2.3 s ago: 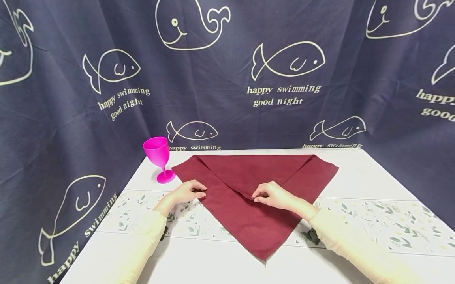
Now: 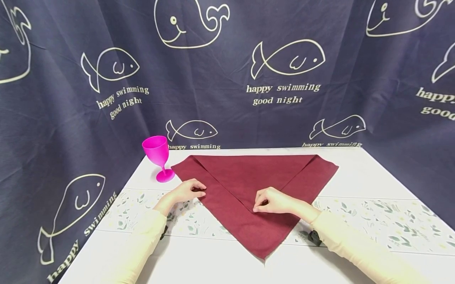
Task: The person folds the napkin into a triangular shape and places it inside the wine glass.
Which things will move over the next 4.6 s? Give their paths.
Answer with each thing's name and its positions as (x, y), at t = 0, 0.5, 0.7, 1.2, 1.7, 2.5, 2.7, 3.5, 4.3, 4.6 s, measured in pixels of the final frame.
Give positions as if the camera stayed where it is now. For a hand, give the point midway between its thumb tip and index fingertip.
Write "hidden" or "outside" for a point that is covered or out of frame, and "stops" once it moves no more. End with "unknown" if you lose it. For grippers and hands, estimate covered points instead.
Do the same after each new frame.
right hand: (259, 212) (259, 212) (260, 208) (269, 200) (282, 189) (294, 190) (293, 189) (293, 185) (291, 191) (291, 190)

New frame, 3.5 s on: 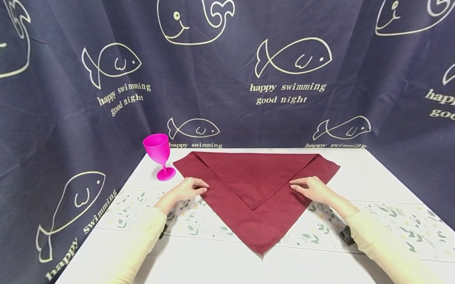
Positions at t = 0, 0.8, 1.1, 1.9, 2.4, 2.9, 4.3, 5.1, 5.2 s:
dark red cloth napkin: (255, 189) (255, 186) (255, 186) (254, 186) (253, 182) stops
right hand: (296, 186) (294, 192) (294, 192) (295, 188) (293, 190) (293, 189) (293, 190) (286, 183) (284, 183)

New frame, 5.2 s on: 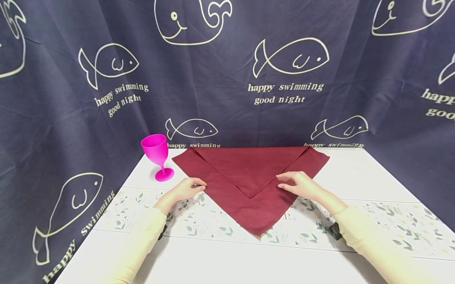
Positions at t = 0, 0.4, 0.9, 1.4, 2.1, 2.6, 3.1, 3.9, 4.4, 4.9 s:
right hand: (283, 183) (273, 184) (261, 188) (254, 193) (255, 194) (255, 196) stops

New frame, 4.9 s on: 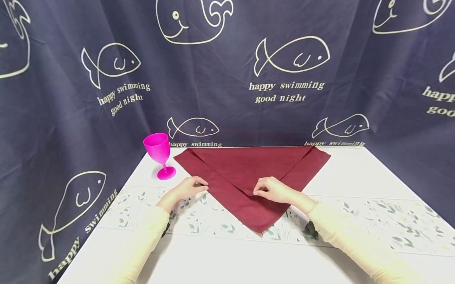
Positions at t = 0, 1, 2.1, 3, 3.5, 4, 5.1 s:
right hand: (259, 195) (261, 202) (261, 211) (262, 219) (264, 224) (264, 227) (265, 238)

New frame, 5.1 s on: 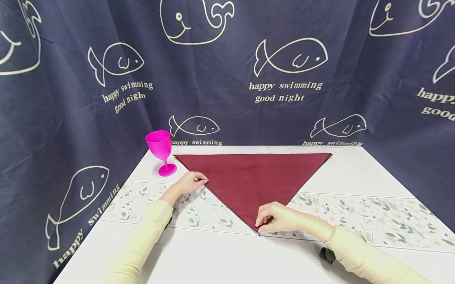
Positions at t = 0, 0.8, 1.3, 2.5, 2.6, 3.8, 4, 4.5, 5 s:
left hand: (211, 182) (212, 184) (211, 182) (235, 193) (237, 194) (247, 200) (248, 204) (248, 212) (249, 216)
right hand: (263, 232) (264, 226) (264, 225) (266, 216) (268, 215) (267, 216) (267, 215) (267, 213) (268, 210)

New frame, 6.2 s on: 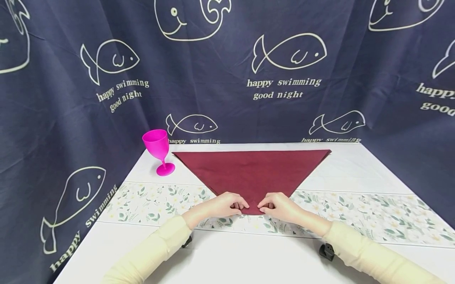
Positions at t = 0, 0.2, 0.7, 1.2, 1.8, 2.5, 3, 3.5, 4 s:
left hand: (249, 212) (249, 213) (249, 212) (251, 213) (251, 210) (254, 204) stops
right hand: (264, 210) (263, 212) (263, 212) (264, 214) (263, 212) (262, 209) (258, 205) (259, 199) (262, 201)

